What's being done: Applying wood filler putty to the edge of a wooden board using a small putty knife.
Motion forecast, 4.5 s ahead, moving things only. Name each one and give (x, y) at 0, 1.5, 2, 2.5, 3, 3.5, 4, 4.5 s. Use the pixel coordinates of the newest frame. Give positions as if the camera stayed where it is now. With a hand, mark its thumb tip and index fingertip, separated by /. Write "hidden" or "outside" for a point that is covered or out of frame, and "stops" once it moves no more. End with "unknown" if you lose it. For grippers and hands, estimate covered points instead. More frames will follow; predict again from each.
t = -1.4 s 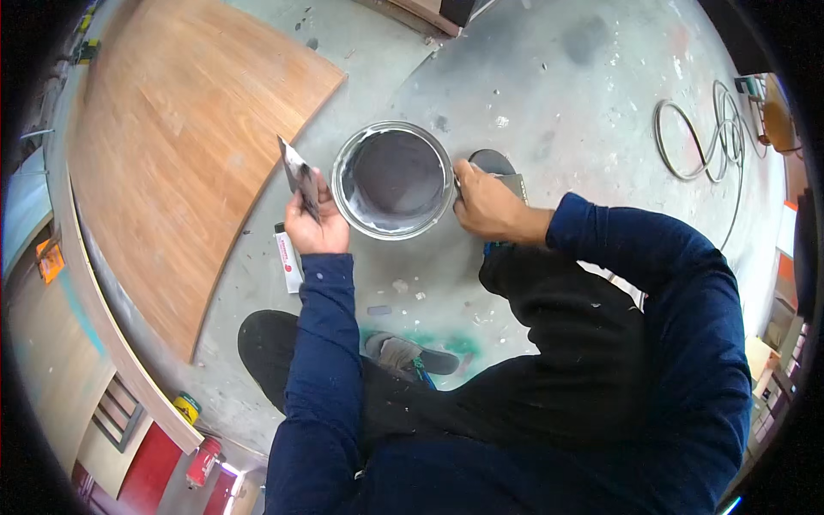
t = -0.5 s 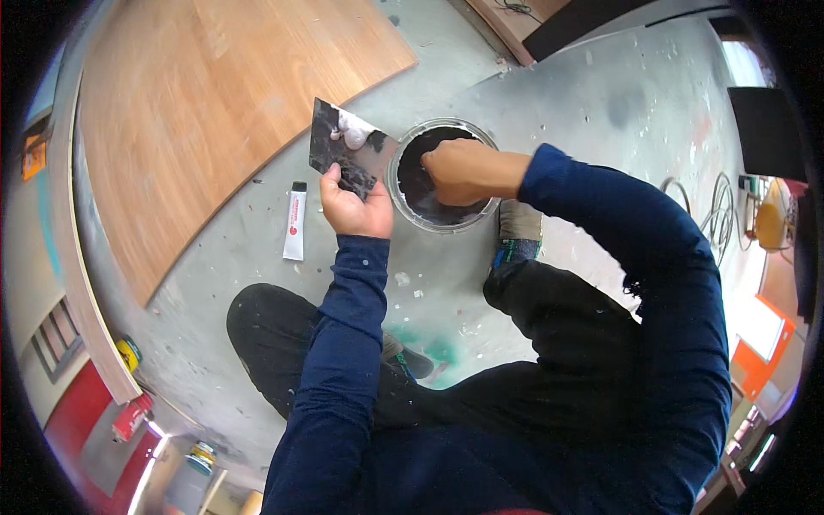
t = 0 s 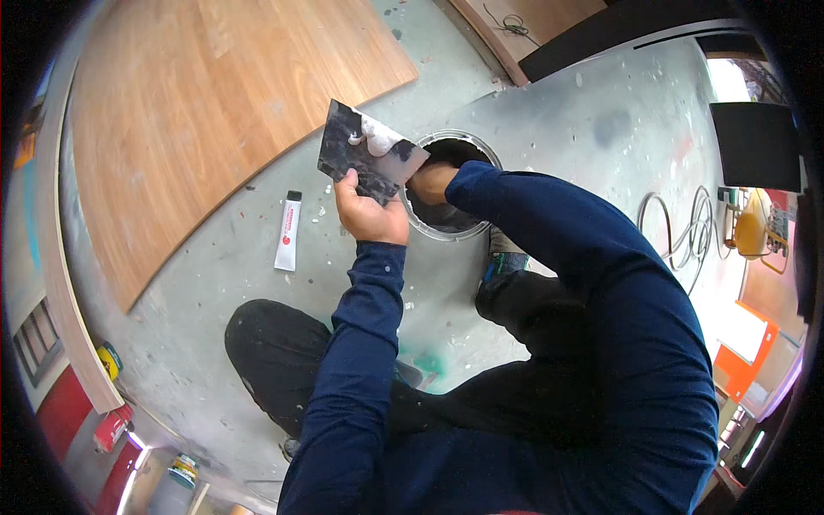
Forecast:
large dark metal scraper with putty: (368, 153) (389, 144) (432, 160) (386, 152) (344, 181) (348, 169) (331, 147) (343, 155)
small gray metal scraper: hidden (516, 133) (508, 181) (486, 165) (471, 143) (496, 165) (507, 172) (520, 113)
left hand: (344, 174)/(347, 156) (358, 157)/(373, 130) (414, 179)/(409, 139) (352, 175)/(350, 141) (334, 192)/(340, 173) (337, 177)/(348, 158) (322, 159)/(326, 138) (332, 170)/(339, 148)
right hand: (416, 191)/(409, 180) (531, 158)/(513, 120) (514, 223)/(503, 182) (534, 196)/(493, 171) (470, 160)/(465, 141) (500, 181)/(494, 165) (511, 177)/(506, 170) (528, 120)/(515, 99)

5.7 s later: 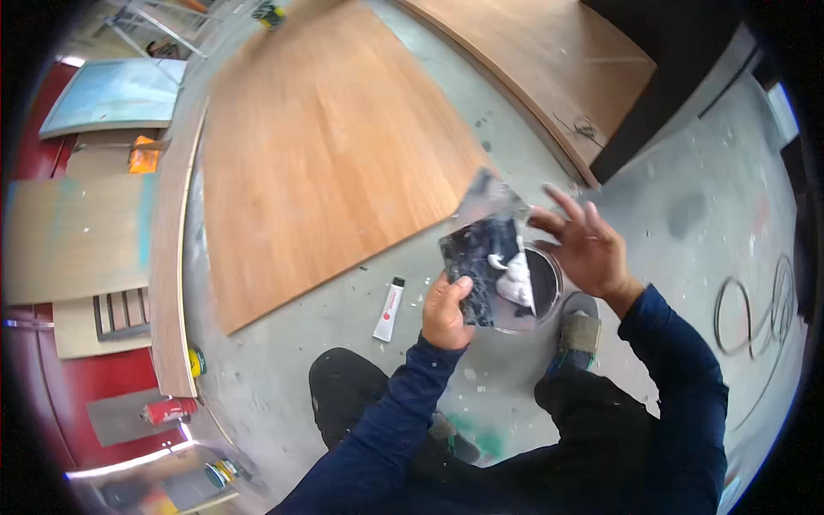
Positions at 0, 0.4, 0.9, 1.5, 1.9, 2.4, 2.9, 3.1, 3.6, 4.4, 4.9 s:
large dark metal scraper with putty: (489, 273) (482, 272) (351, 266) (347, 276) (361, 268) (385, 279) (391, 283) (396, 282) (399, 282) (264, 258) (269, 233)
small gray metal scraper: (491, 201) (473, 224) (316, 209) (320, 219) (337, 209) (375, 208) (382, 208) (386, 205) (389, 205) (390, 186) (275, 183)
open metal can of filler: (537, 286) (544, 293) (228, 52) (121, 50) (121, 50) hidden hidden hidden hidden hidden hidden
left hand: (469, 285)/(479, 254) (466, 279)/(478, 268) (341, 283)/(342, 271) (334, 291)/(335, 264) (343, 282)/(348, 260) (365, 288)/(378, 261) (370, 290)/(389, 263) (373, 289)/(392, 261) (372, 287)/(393, 259) (248, 274)/(255, 253) (249, 252)/(259, 227)
right hand: (572, 213)/(542, 215) (562, 272)/(531, 288) outside/(349, 4) (512, 346)/(503, 342) (472, 285)/(466, 273) (453, 216)/(429, 233) (443, 183)/(406, 210) (450, 188)/(410, 224) (441, 205)/(419, 218) (400, 150)/(393, 170) (294, 168)/(288, 178)

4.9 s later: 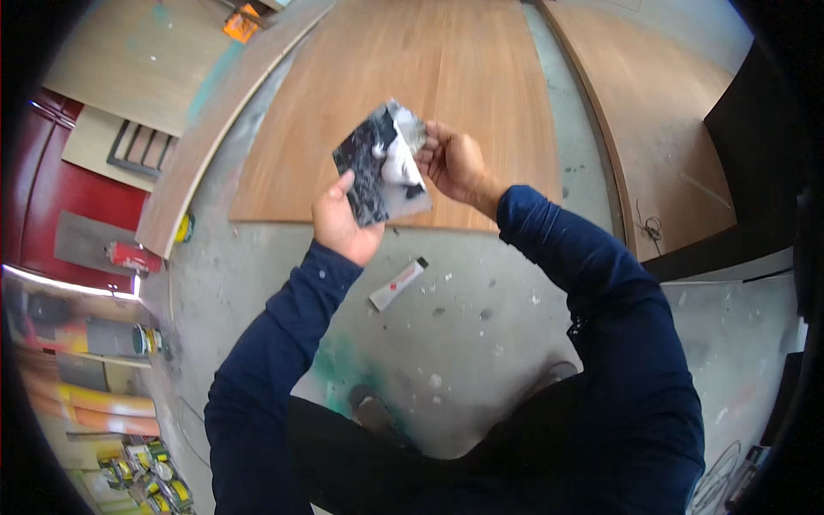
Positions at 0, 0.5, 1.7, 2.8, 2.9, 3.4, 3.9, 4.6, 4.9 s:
large dark metal scraper with putty: (381, 167) (352, 177) (343, 156) (350, 161) (353, 159) (448, 239) (456, 248) stops
small gray metal scraper: (408, 126) hidden hidden hidden hidden (489, 216) hidden hidden hidden
white hardener tube with red label: (397, 285) (397, 285) (401, 129) (400, 157) (420, 124) (465, 152) (456, 164) (452, 163) (445, 159)
black tube cap: (422, 263) (422, 263) (362, 164) (378, 193) (372, 201) (401, 288) (408, 294) stops
left hand: (351, 171)/(373, 155) (320, 184)/(329, 174) (326, 168)/(340, 158) (332, 173)/(346, 162) (338, 171)/(351, 163) (417, 226)/(440, 233) (427, 243)/(449, 243) (427, 232)/(446, 239) (428, 232)/(448, 238)
right hand: (433, 125)/(424, 131) (414, 246)/(405, 240) (424, 107)/(429, 107) (399, 137)/(412, 133) (428, 99)/(442, 96) (448, 84)/(454, 101) (425, 115)/(442, 139) (422, 116)/(437, 139) (405, 135)/(429, 152)

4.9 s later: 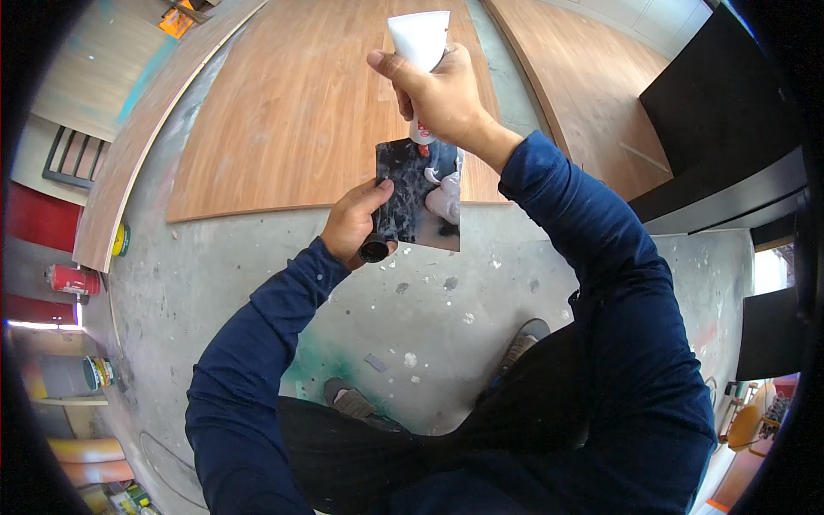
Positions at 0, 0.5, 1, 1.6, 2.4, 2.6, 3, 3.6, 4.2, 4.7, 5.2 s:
large dark metal scraper with putty: (418, 194) (383, 175) (359, 172) (367, 183) (364, 177) (359, 193) (297, 59) hidden hidden hidden hidden
small gray metal scraper: hidden hidden (387, 143) (395, 154) (385, 138) (362, 128) (276, 97) hidden hidden hidden hidden
white hardener tube with red label: (421, 71) (452, 47) (424, 242) (415, 253) (403, 141) stops
black tube cap: (373, 250) (347, 236) (330, 230) (340, 237) (339, 243) (331, 272) (292, 223) hidden hidden hidden hidden
left hand: (388, 177)/(407, 185) (348, 172)/(371, 176) (328, 174)/(342, 178) (340, 183)/(359, 183) (330, 182)/(356, 179) (321, 196)/(349, 200) (231, 99)/(282, 105) unknown
right hand: (371, 62)/(392, 85) (447, 16)/(441, 30) (433, 261)/(434, 236) (430, 273)/(429, 250) (409, 182)/(378, 187) (416, 149)/(377, 176) outside/(345, 41) unknown

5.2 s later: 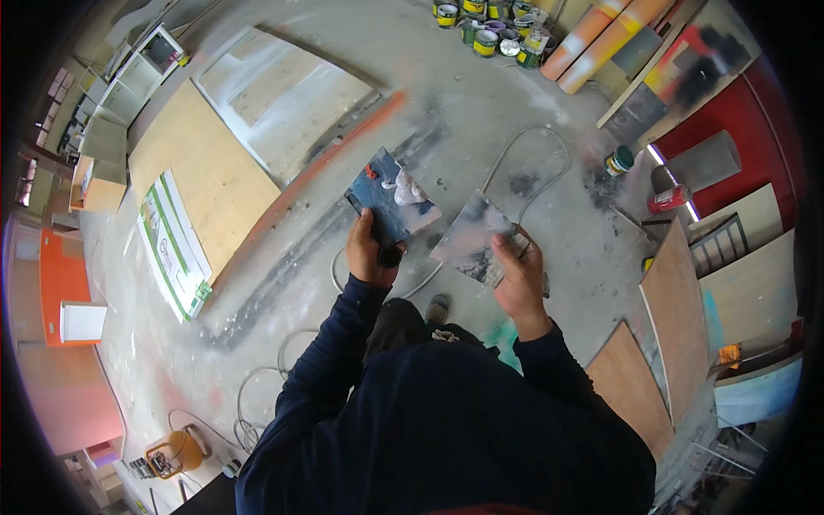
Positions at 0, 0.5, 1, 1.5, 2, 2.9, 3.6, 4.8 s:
large dark metal scraper with putty: (393, 197) (482, 143) (593, 265) (592, 394) (586, 424) (549, 422) (568, 428) (610, 464)
small gray metal scraper: (479, 239) (550, 196) (530, 350) (497, 445) (548, 447) (552, 426) (575, 431) hidden
white hardener tube with red label: (516, 434) (516, 434) (516, 434) (516, 434) (516, 434) (498, 425) (538, 475) (643, 474)
black tube cap: (389, 256) (460, 177) (563, 262) (567, 377) (571, 403) (542, 423) (551, 437) hidden
left hand: (362, 209)/(379, 210) (470, 168)/(468, 143) (595, 246)/(589, 252) (603, 377)/(595, 381) (596, 408)/(588, 414) (556, 416)/(549, 417) (571, 425)/(565, 424) (618, 455)/(612, 458)
right hand: (499, 234)/(491, 228) (563, 204)/(562, 201) (534, 359)/(535, 353) (487, 462)/(495, 451) (534, 461)/(543, 451) (490, 430)/(492, 433) (541, 475)/(543, 471) (657, 471)/(651, 471)

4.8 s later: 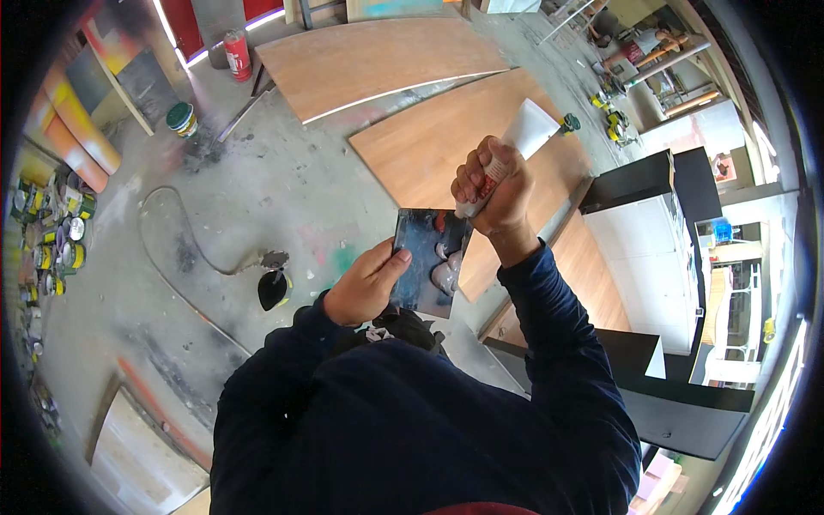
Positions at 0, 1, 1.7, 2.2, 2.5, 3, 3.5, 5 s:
large dark metal scraper with putty: (430, 261) (439, 249) (382, 162) (366, 157) (364, 153) (321, 153) (204, 113) (67, 166)
white hardener tube with red label: (507, 154) (502, 128) (475, 225) (463, 224) (455, 225) (420, 195) (261, 99) (76, 120)
black tube cap: hidden hidden (379, 228) (384, 220) (390, 215) (356, 201) (236, 136) (84, 152)
left hand: (408, 251)/(423, 252) (417, 242)/(430, 235) (352, 172)/(370, 165) (341, 171)/(355, 162) (346, 170)/(357, 162) (307, 174)/(316, 163) (196, 133)/(205, 123) (68, 173)/(72, 169)
right hand: (496, 142)/(489, 158) (479, 131)/(473, 137) (461, 260)/(455, 199) (423, 260)/(452, 203) (428, 239)/(441, 203) (393, 212)/(396, 190) (238, 118)/(243, 104) (74, 130)/(70, 130)

